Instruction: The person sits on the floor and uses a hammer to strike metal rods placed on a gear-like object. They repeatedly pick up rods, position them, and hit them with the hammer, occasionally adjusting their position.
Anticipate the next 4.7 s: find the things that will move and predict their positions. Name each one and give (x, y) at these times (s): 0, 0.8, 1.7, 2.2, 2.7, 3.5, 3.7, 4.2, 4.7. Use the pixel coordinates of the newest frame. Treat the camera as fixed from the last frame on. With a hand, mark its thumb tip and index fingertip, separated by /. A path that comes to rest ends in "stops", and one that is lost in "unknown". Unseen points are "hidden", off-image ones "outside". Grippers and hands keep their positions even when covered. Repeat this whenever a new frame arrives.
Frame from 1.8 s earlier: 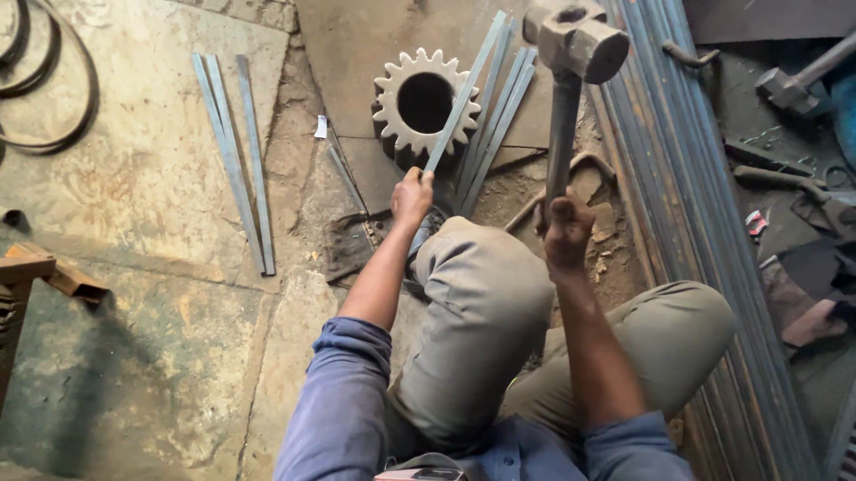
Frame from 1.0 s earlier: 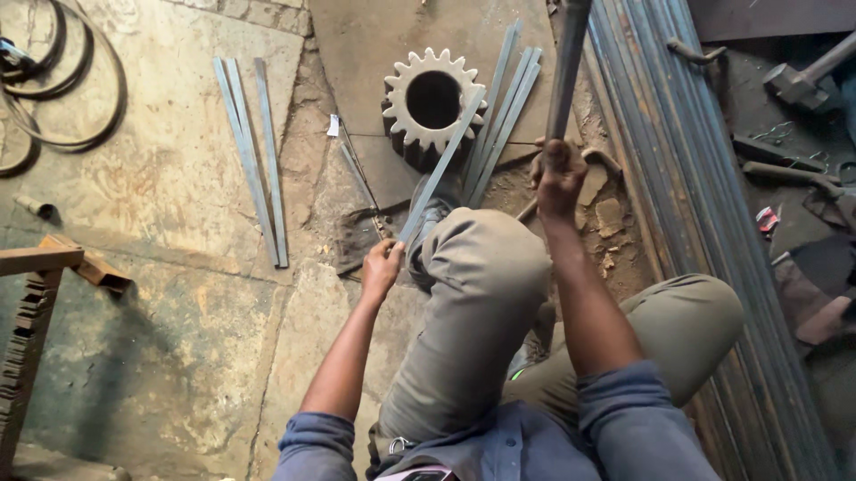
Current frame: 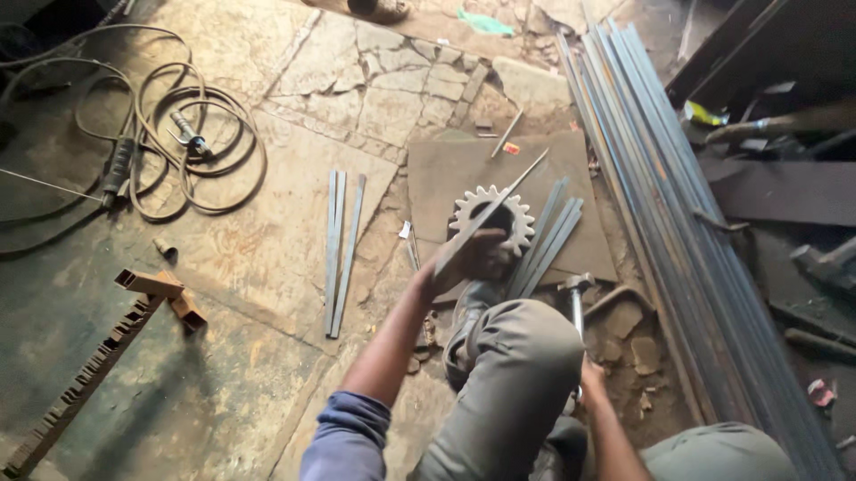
metal-handled hammer: (578, 318) (558, 302) (538, 254) (534, 271) (557, 282) (562, 310) (563, 313) (627, 240) (559, 222)
flat metal strip: (492, 210) (462, 255) (477, 263) (473, 227) (501, 207) (507, 199) (499, 224) (520, 231) (500, 249)
left hand: (477, 237)/(491, 237) (426, 313)/(423, 326) (442, 313)/(442, 327) (467, 289)/(467, 289) (517, 231)/(531, 234) (505, 212)/(524, 221) (497, 250)/(507, 257) (463, 289)/(461, 288) (435, 306)/(437, 301)
right hand: (579, 341)/(571, 354) (563, 352)/(553, 359) (541, 311)/(540, 320) (528, 309)/(530, 318) (569, 336)/(571, 344) (567, 352)/(573, 360) (567, 352)/(572, 362) (604, 303)/(587, 304) (572, 272)/(567, 285)

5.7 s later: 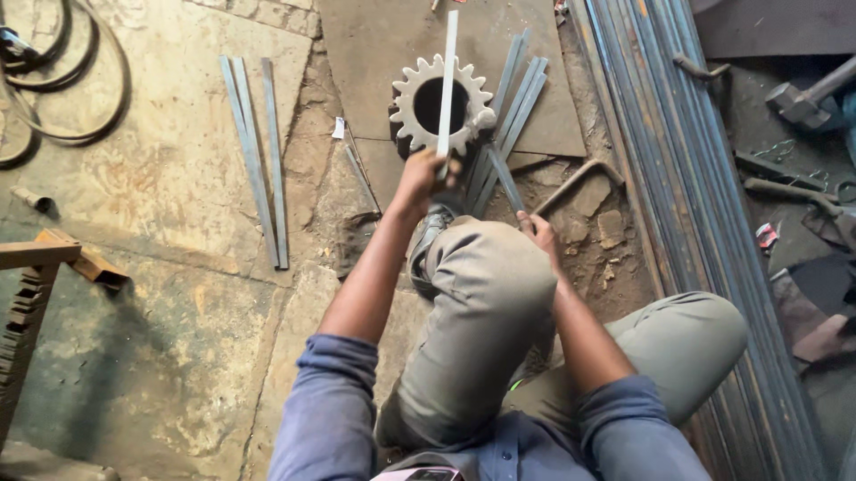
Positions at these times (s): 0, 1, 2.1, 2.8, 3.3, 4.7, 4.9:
metal-handled hammer: (503, 171) (501, 180) (520, 141) (513, 54) (516, 114) (542, 221) (545, 208)
flat metal strip: (448, 91) (463, 43) (438, 91) (420, 145) (423, 161) hidden hidden
left hand: (441, 154)/(452, 158) (464, 79)/(484, 78) (403, 184)/(398, 190) (372, 240)/(364, 237) (377, 252)/(368, 239) (311, 238)/(267, 222) (313, 233)/(263, 216)
right hand: (519, 212)/(521, 228) (518, 216)/(517, 230) (532, 213)/(519, 225) (539, 131)/(525, 147) (521, 155)/(526, 172) (530, 231)/(527, 242) (546, 239)/(556, 225)

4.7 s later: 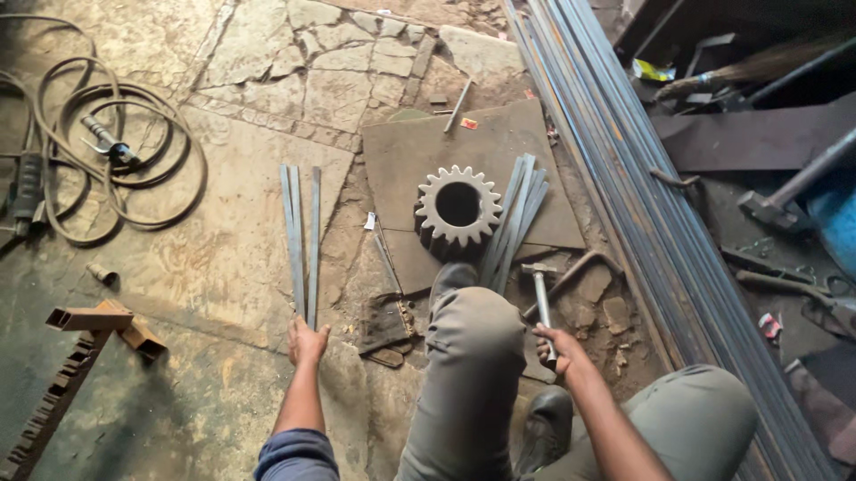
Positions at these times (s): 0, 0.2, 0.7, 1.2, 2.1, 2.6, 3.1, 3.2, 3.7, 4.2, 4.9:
metal-handled hammer: (543, 307) (545, 296) (553, 282) (549, 282) (552, 280) (553, 283) (552, 285) (554, 284) (550, 283) (548, 276) (544, 279)
flat metal strip: (298, 240) (298, 240) (298, 240) (306, 240) (323, 247) (399, 211) (464, 215) (468, 211) (470, 202) (487, 167) (492, 154)
left hand: (332, 321)/(295, 307) (334, 318)/(292, 302) (330, 314)/(305, 303) (340, 319)/(318, 312) (359, 319)/(343, 310) (414, 292)/(412, 276) (434, 293)/(437, 286) (434, 294)/(438, 289) (446, 247)/(453, 253) (473, 188)/(491, 197) (483, 178)/(505, 187)
right hand: (533, 317)/(531, 328) (549, 325)/(557, 313) (573, 293)/(577, 288) (565, 294)/(568, 292) (570, 297)/(571, 296) (570, 301)/(573, 298) (570, 306)/(571, 301) (569, 305)/(570, 300) (563, 303)/(566, 298) (563, 300)/(566, 294) (563, 305)/(563, 303)

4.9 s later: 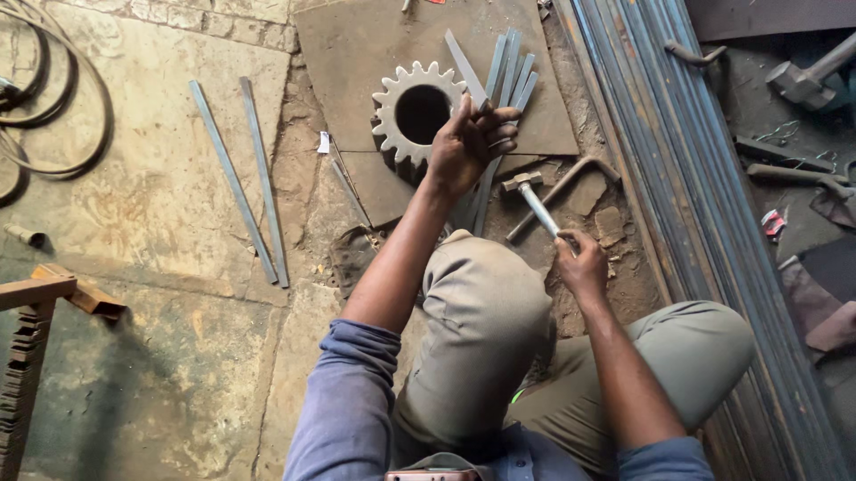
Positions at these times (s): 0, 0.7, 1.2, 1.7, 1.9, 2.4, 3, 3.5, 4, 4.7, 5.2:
metal-handled hammer: (539, 210) (543, 212) (546, 220) (547, 221) (548, 221) (545, 221) (536, 217) (533, 223) (525, 221) (601, 132) (489, 110)
flat metal strip: (467, 72) (467, 83) outside (407, 96) (389, 123) (403, 108) (427, 95) (426, 74) (431, 119) (445, 133) (418, 149)
left hand: (460, 98)/(490, 109) (460, 112)/(488, 121) (452, 104)/(450, 86) (396, 161)/(411, 190) (393, 190)/(408, 213) (424, 158)/(424, 162) (425, 122)/(447, 123) (429, 99)/(455, 102) (438, 180)/(441, 188) (391, 211)/(385, 214) (367, 229)/(362, 232)
right hand: (560, 239)/(561, 236) (561, 242)/(565, 234) (562, 248)/(566, 239) (564, 249)/(566, 242) (565, 250)/(567, 243) (564, 252)/(564, 244) (556, 253)/(557, 246) (555, 252)/(556, 245) (532, 258)/(534, 243) (580, 220)/(564, 207) (517, 174)/(513, 185)

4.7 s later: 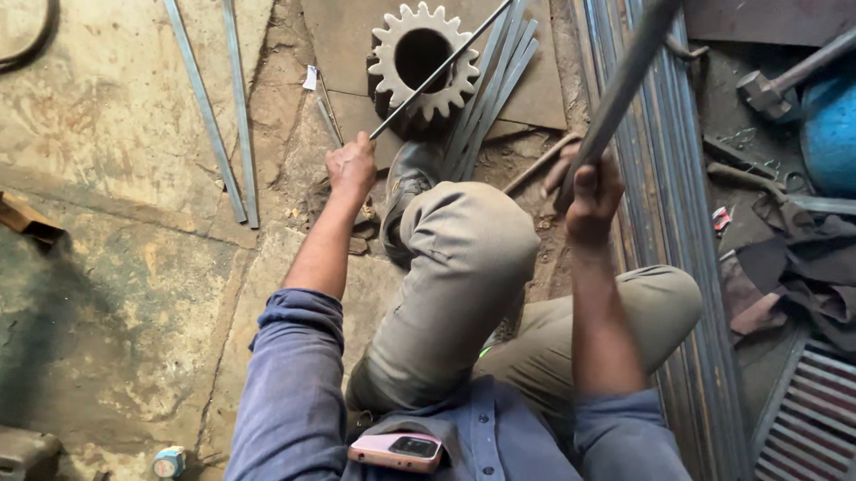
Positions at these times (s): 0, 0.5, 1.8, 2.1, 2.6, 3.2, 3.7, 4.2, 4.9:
metal-handled hammer: (622, 87) (500, 47) (472, 151) (473, 167) (486, 140) (476, 94) (532, 31) (476, 92) (503, 112)
flat metal strip: (441, 68) (410, 81) (477, 10) outside (457, 33) (420, 96) (413, 96) (408, 89) (433, 27)
left hand: (372, 144)/(365, 148) (343, 160)/(336, 164) (464, 45)/(491, 58) (481, 27)/(498, 40) (444, 99)/(451, 112) (376, 183)/(375, 201) (372, 184)/(367, 216) (370, 177)/(375, 201) (396, 99)/(398, 119)
right hand: (584, 176)/(565, 162) (516, 123)/(508, 136) (488, 202)/(475, 216) (490, 201)/(475, 216) (499, 199)/(482, 214) (496, 144)/(491, 170) (519, 111)/(507, 125) (484, 141)/(481, 166) (509, 155)/(499, 185)

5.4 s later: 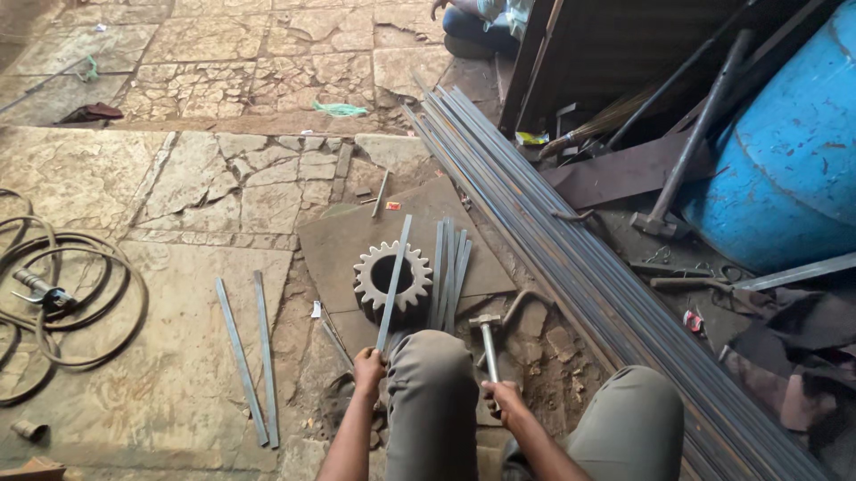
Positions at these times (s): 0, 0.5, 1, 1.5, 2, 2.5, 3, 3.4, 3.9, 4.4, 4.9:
metal-handled hammer: (490, 354) (500, 328) (503, 324) (498, 319) (497, 319) (495, 317) (489, 318) (493, 322) (499, 316) stops
flat metal strip: (395, 283) (398, 272) stops
left hand: (379, 342)/(385, 346) (382, 361)/(385, 360) (386, 354)/(389, 351) (397, 353)/(398, 349) (394, 354)/(395, 350) (389, 355)/(389, 351) (384, 355)/(383, 350) (380, 357)/(379, 352) (377, 366)/(375, 361) (380, 376)/(376, 370) (390, 350)/(392, 349)
right hand: (478, 374)/(483, 382) (524, 334)/(506, 332) (525, 332)/(513, 329) (516, 329)/(506, 326) (513, 329)/(503, 326) (505, 330)/(496, 326) (490, 338)/(484, 330) (495, 338)/(493, 331) (519, 324)/(509, 324) stops

